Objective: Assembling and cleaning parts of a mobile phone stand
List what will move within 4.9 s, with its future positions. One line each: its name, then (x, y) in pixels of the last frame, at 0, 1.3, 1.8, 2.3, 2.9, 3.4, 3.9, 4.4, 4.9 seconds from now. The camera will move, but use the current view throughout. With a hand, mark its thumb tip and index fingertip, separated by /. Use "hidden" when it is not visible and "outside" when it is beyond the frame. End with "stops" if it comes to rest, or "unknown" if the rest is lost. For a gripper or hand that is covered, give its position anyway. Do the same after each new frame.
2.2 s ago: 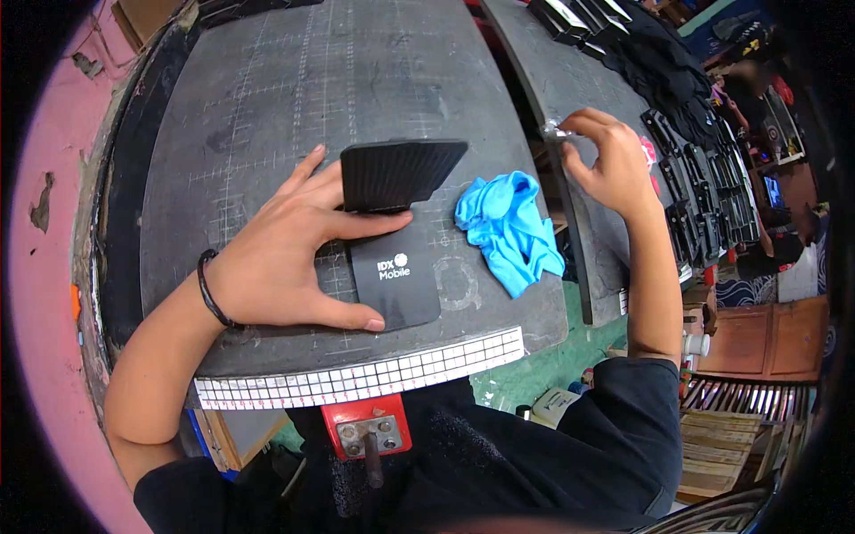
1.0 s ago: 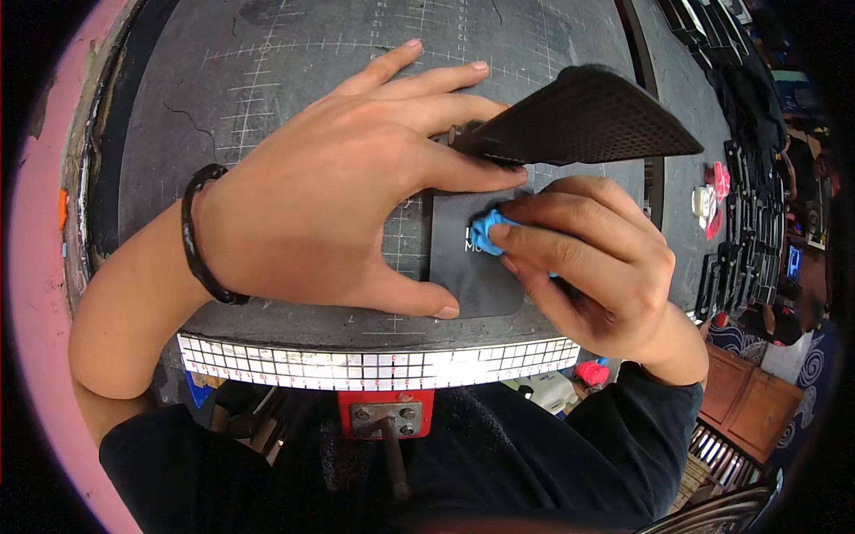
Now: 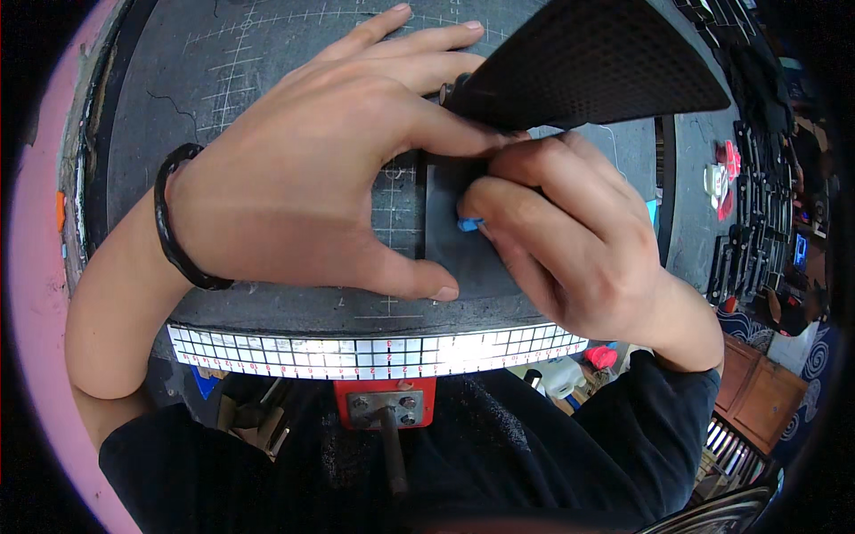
blue cloth: (470, 224) (480, 232) (508, 229) (504, 207) (483, 206) (467, 217) (484, 228) (508, 234) (540, 230)
left hand: (424, 284)/(490, 161) (433, 283)/(521, 145) (411, 273)/(497, 154) (418, 276)/(492, 149) (411, 274)/(471, 143) (429, 292)/(473, 159) (423, 275)/(501, 148) (419, 272)/(506, 147) (433, 274)/(522, 156)
right hand: (504, 228)/(491, 203) (516, 226)/(502, 208) (539, 224)/(521, 209) (531, 205)/(515, 187) (510, 205)/(497, 181) (500, 226)/(489, 196) (512, 231)/(497, 208) (532, 233)/(510, 215) (540, 223)/(517, 203)

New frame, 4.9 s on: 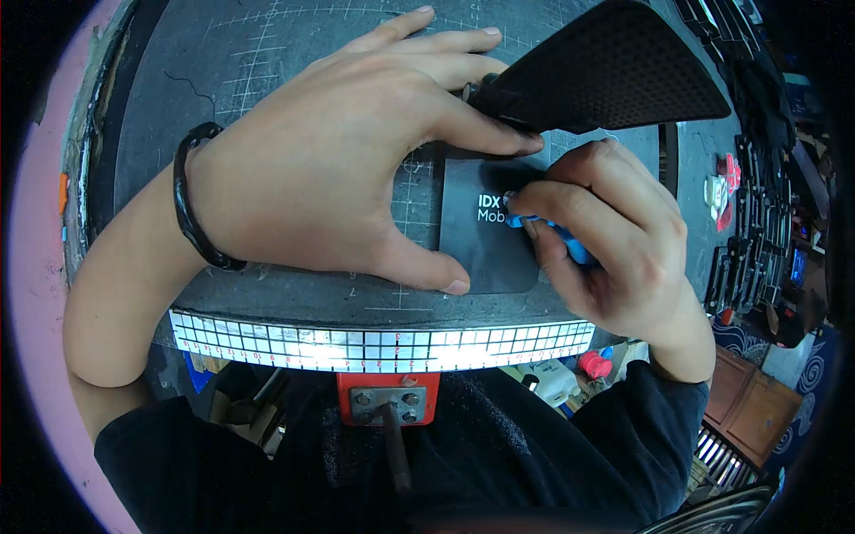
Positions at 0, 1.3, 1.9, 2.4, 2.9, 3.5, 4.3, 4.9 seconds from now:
black folding phone stand: (497, 167) (613, 273) (635, 250) (576, 169) (497, 123) (512, 180) stops
blue cloth: (548, 232) (703, 260) stops
white and black product box: hidden (722, 12) (722, 12) (722, 12) (691, 0) hidden outside outside
left hand: (442, 271)/(534, 159) (441, 269)/(532, 147) (447, 66)/(491, 46) (479, 144)/(510, 23) (453, 129)/(486, 39) (449, 71)/outside unknown
right hand: (548, 225)/(528, 203) (580, 225)/(671, 86) (599, 214)/(605, 209) (701, 34)/(676, 2) (691, 20)/(703, 16) unknown

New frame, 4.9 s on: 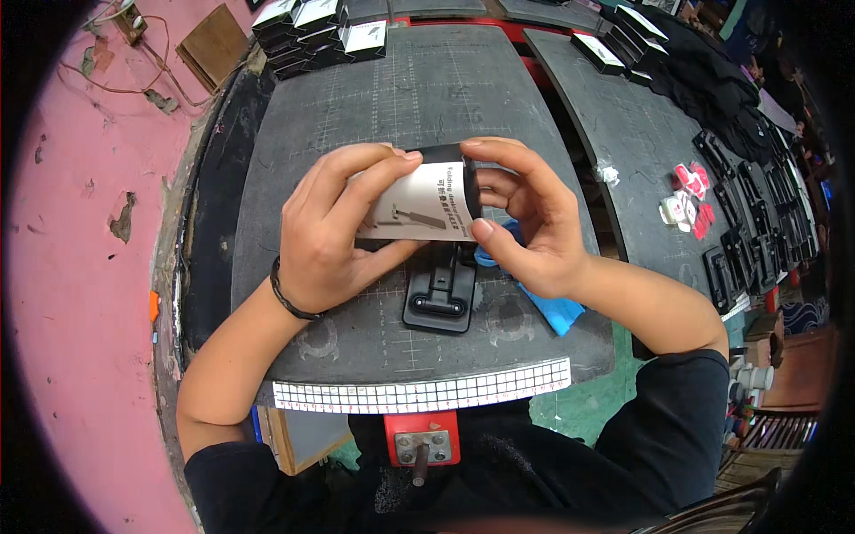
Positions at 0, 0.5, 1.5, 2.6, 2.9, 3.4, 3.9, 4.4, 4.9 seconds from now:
black folding phone stand: (441, 286) (441, 286) (441, 286) (441, 286) (441, 286) (441, 286) (437, 277) (493, 147) (453, 167)
white and black product box: (417, 196) (426, 203) (404, 196) (417, 200) (408, 198) (395, 191) (357, 149) (394, 197) (402, 206)
left hand: (402, 235)/(415, 158) (403, 238)/(429, 169) (396, 233)/(407, 147) (383, 231)/(434, 170) (373, 232)/(430, 161) (366, 223)/(427, 145) (345, 178)/(379, 96) (398, 219)/(414, 121) (430, 237)/(416, 128)
right hand: (478, 233)/(467, 143) (481, 211)/(481, 135) (479, 199)/(488, 164) (474, 201)/(465, 153) (475, 244)/(447, 152) (486, 212)/(478, 159) (459, 290)/(451, 214) (518, 168)/(585, 92) (484, 209)/(486, 114)

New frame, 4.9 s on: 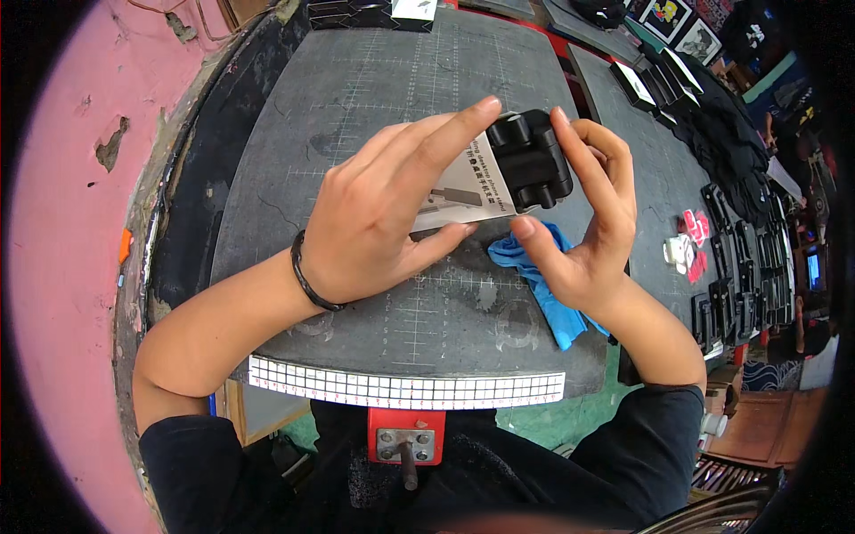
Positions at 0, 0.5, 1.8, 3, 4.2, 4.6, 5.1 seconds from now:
white and black product box: (461, 187) (470, 197) (480, 195) (484, 198) (498, 184) (470, 30) outside
left hand: (456, 225)/(490, 109) (454, 229)/(504, 121) (476, 255)/(500, 126) (486, 250)/(499, 124) (455, 263)/(470, 87) (446, 202)/(431, 76) (440, 206)/(439, 130)
right hand: (526, 210)/(558, 117) (543, 205)/(545, 106) (541, 214)/(538, 147) (540, 207)/(536, 147) (509, 188)/(523, 115) (478, 47)/(498, 33) outside

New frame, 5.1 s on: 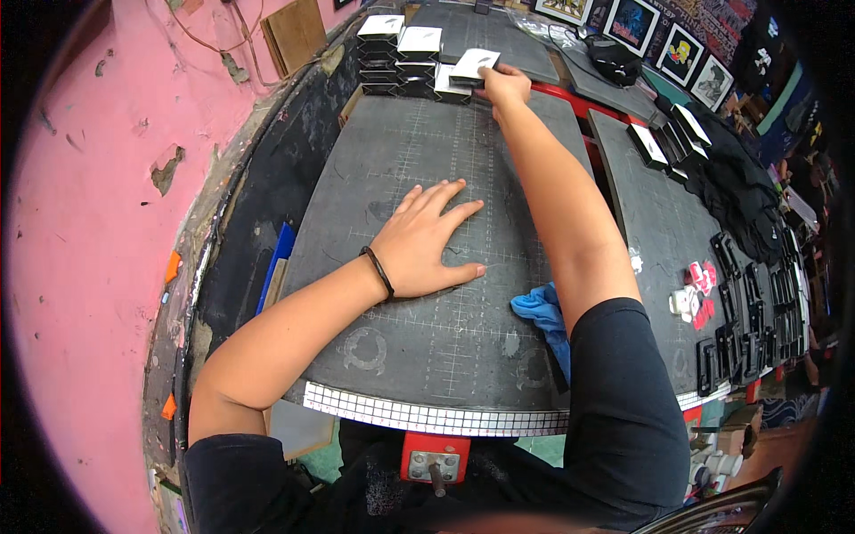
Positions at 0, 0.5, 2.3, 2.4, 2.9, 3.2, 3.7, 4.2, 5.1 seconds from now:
white and black product box: (474, 67) (457, 26) (421, 31) stops
black folding phone stand: (707, 364) (707, 364) (707, 364) (707, 366) (710, 371) (717, 367) (552, 309) (536, 294) (524, 296)
left hand: (475, 268)/(476, 203) (470, 234)/(463, 185) (327, 78)/(322, 79) (353, 90)/(340, 77) (559, 263)/(580, 230) (541, 358)/(565, 329) outside/(647, 487) (528, 327)/(516, 227) (494, 317)/(489, 230)
right hand: (480, 69)/(496, 68) (468, 24)/(479, 25) (563, 124)/(574, 115) (693, 207)/(696, 205) (700, 361)/(711, 340) (700, 356)/(715, 324) (541, 311)/(527, 239) (518, 336)/(531, 265) (541, 294)/(548, 268)

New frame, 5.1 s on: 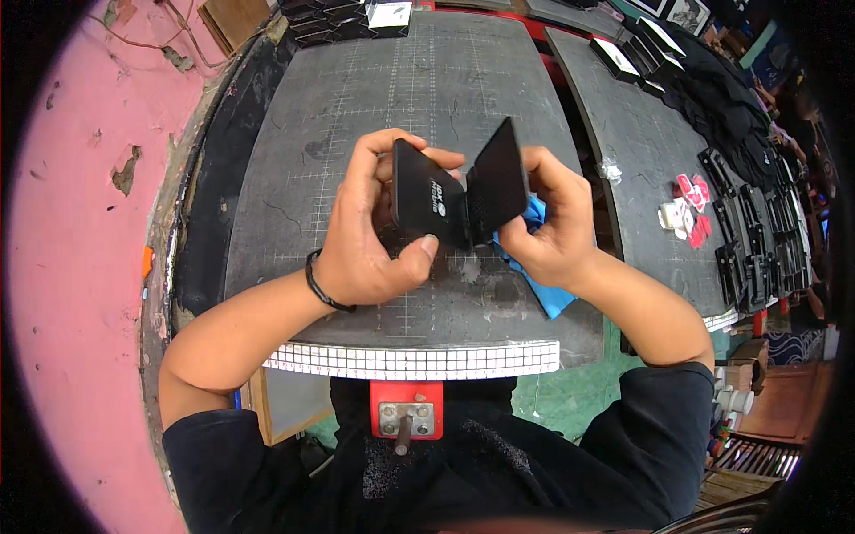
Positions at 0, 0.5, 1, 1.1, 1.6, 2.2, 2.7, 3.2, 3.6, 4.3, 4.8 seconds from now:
black folding phone stand: (457, 200) (447, 202) (454, 194) (452, 192) (447, 191) (449, 189) (404, 138) (393, 127) (395, 141) (388, 132) (394, 136)
left hand: (435, 235)/(419, 140) (453, 233)/(409, 147) (437, 219)/(440, 135) (431, 216)/(440, 128) (425, 237)/(433, 116) (419, 233)/(428, 119) (379, 165)/(395, 113) (380, 160)/(391, 107) (391, 177)/(403, 103) (390, 168)/(403, 100) (401, 173)/(407, 99)
right hand: (496, 207)/(498, 175) (472, 228)/(492, 164) (482, 218)/(491, 159) (482, 216)/(493, 157) (479, 212)/(483, 154) (478, 203)/(479, 154) (610, 305)/(588, 237) (524, 263)/(530, 252) (513, 269)/(519, 249) unknown

